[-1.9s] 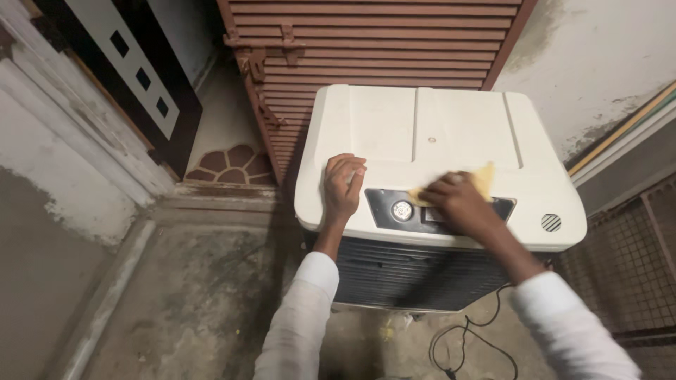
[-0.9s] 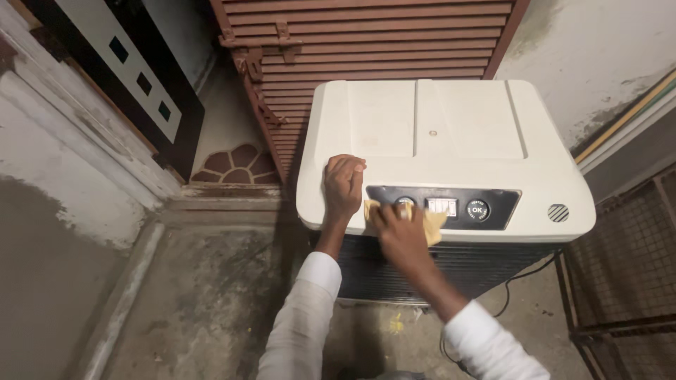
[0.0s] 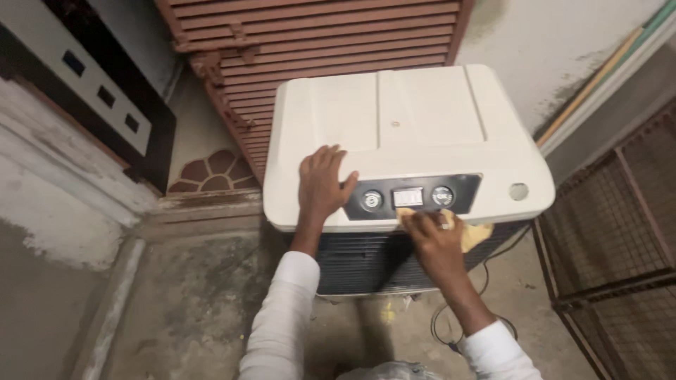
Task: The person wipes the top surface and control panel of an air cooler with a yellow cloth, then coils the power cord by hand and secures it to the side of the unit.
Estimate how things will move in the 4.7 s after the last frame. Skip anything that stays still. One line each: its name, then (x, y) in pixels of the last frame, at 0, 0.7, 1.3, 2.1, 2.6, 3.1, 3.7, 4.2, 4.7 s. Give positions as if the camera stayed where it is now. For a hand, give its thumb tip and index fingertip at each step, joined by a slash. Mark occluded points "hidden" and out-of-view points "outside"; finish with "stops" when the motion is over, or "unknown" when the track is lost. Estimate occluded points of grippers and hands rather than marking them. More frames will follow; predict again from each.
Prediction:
yellow cleaning cloth: (449, 226) (474, 215) (470, 227) (479, 196) (499, 213) (424, 182) (415, 209) (417, 197) (446, 175)
left hand: (355, 173)/(342, 151) (353, 174)/(340, 151) (356, 175)/(341, 153) (351, 173)/(339, 152) (351, 172)/(337, 152) (348, 172)/(336, 153) (348, 170)/(337, 152) (343, 169)/(337, 151) (326, 170)/(330, 151)
right hand: (424, 231)/(408, 212) (441, 215)/(428, 193) (434, 227)/(427, 203) (443, 196)/(431, 178) (472, 207)/(465, 189) (389, 192)/(377, 179) (384, 202)/(386, 183) (385, 191)/(382, 173) (408, 187)/(397, 177)

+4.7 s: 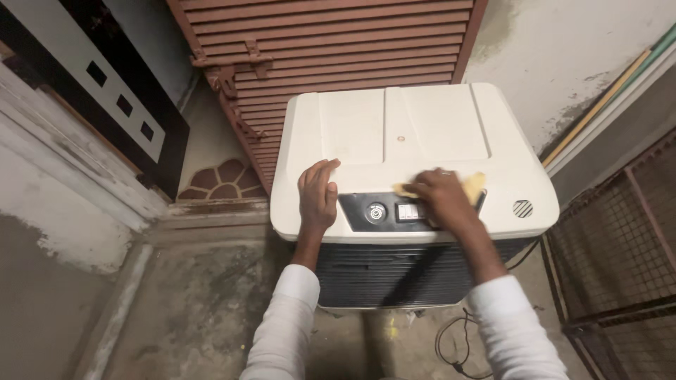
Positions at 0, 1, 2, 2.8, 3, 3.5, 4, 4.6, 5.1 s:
yellow cleaning cloth: (452, 189) (507, 233) (519, 204) (550, 189) (554, 180) (538, 174) (461, 179) (389, 181) (278, 209)
left hand: (333, 180)/(338, 162) (428, 205)/(417, 174) (431, 200)/(417, 173) (430, 199)/(416, 172) (431, 196)/(415, 170) (430, 198)/(415, 172) (412, 206)/(404, 173) (281, 199)/(282, 174) (225, 189)/(241, 165)
right hand: (414, 200)/(403, 189) (473, 235)/(472, 210) (484, 215)/(495, 175) (534, 186)/(549, 160) (539, 173)/(551, 155) (528, 166)/(532, 144) (437, 175)/(438, 157) (362, 175)/(375, 156) (260, 227)/(255, 197)

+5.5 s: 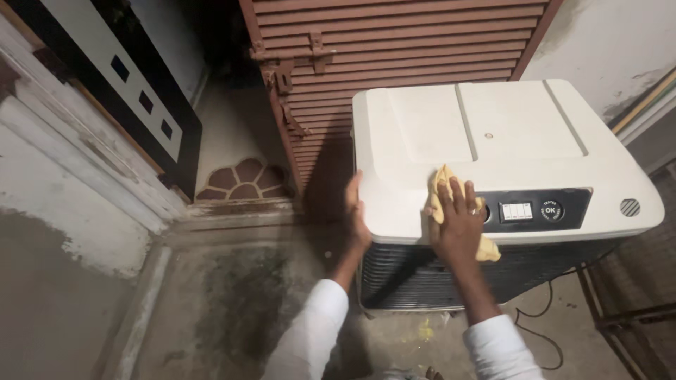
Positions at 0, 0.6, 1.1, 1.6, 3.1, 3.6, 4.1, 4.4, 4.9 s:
yellow cleaning cloth: (452, 209) (399, 210) (387, 148) (399, 212) (392, 167) (369, 105) (374, 169) (374, 172) (367, 176)
left hand: (360, 204)/(359, 177) (347, 205)/(353, 176) (340, 202)/(348, 176) (343, 164)/(362, 146) (369, 96)/(387, 94) (372, 87)/(393, 95) (384, 102)/(401, 101) (379, 99)/(398, 97) (378, 99)/(395, 102)
right hand: (427, 212)/(439, 186) (384, 230)/(370, 210) (371, 158)/(365, 136) (382, 235)/(366, 197) (383, 158)/(407, 151) (360, 96)/(375, 79) (372, 158)/(389, 149) (376, 159)/(394, 155) (364, 165)/(381, 159)

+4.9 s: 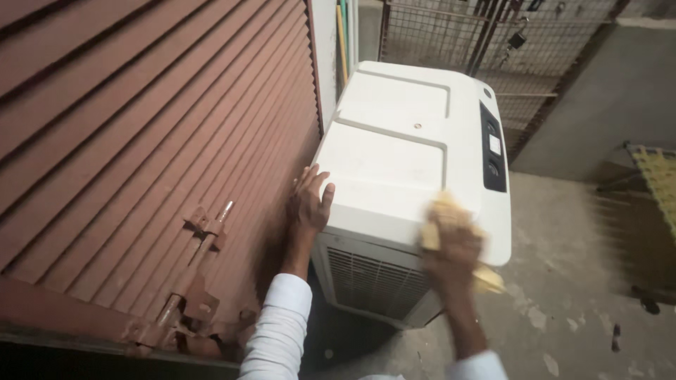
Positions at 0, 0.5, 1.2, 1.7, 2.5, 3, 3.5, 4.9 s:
yellow cleaning cloth: (454, 234) (416, 209) (321, 208) (418, 217) (330, 184) (443, 179) (358, 163) (349, 147)
left hand: (332, 184)/(326, 173) (307, 187)/(312, 166) (265, 199)/(269, 172) (301, 191)/(300, 169) (281, 182)/(283, 161) (316, 155)/(304, 148) (307, 156)/(299, 148) (328, 163)/(297, 167)
right hand: (424, 235)/(437, 213) (388, 201)/(393, 183) (288, 227)/(275, 202) (382, 226)/(383, 199) (304, 206)/(291, 182) (430, 198)/(410, 179) (354, 186)/(330, 169) (345, 179)/(319, 171)

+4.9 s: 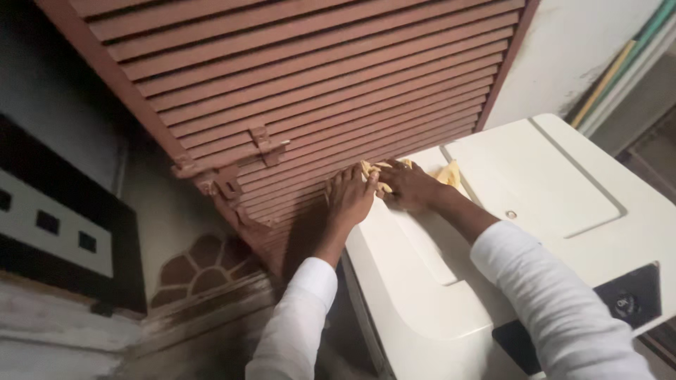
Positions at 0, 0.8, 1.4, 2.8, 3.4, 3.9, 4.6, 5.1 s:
yellow cleaning cloth: (414, 176) (492, 236) (530, 211) (502, 202) (444, 141) (489, 221) (449, 159) (502, 214)
right hand: (381, 197)/(369, 174) (464, 281)/(438, 264) (500, 259)/(482, 259) (480, 250)/(450, 236) (405, 161)/(391, 149) (474, 269)/(451, 268) (384, 189)/(386, 181) (470, 273)/(440, 271)

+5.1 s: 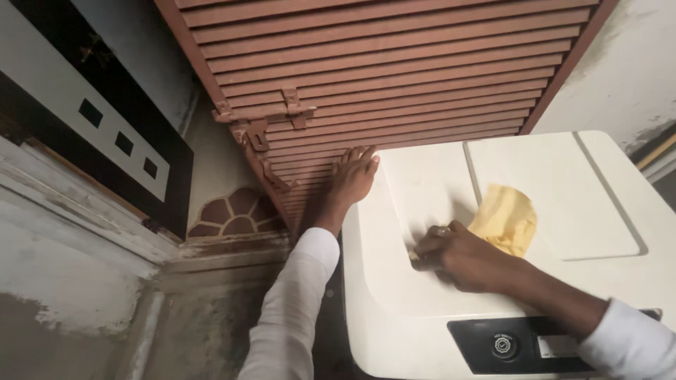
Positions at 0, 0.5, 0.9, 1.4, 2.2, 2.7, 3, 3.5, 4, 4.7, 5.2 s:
yellow cleaning cloth: (492, 225) (576, 241) (525, 129) (557, 194) (555, 198) (590, 151) (563, 141) (622, 206) (568, 151) (651, 216) (644, 215)
left hand: (375, 157)/(372, 145) (376, 159)/(372, 145) (376, 158)/(372, 146) (374, 155)/(368, 142) (379, 159)/(365, 144) (407, 193)/(380, 162) (460, 224)/(438, 186) (454, 225)/(436, 195) (453, 220)/(435, 201) (453, 226)/(438, 203) (503, 245)/(494, 203)
right hand: (443, 273)/(415, 263) (500, 265)/(488, 254) (467, 138)/(461, 132) (505, 215)/(489, 190) (500, 209)/(482, 191) (538, 158)/(523, 141) (515, 156)/(496, 144) (577, 241)/(547, 236) (518, 166)/(494, 153) (592, 256)/(573, 253) (584, 251)/(568, 249)

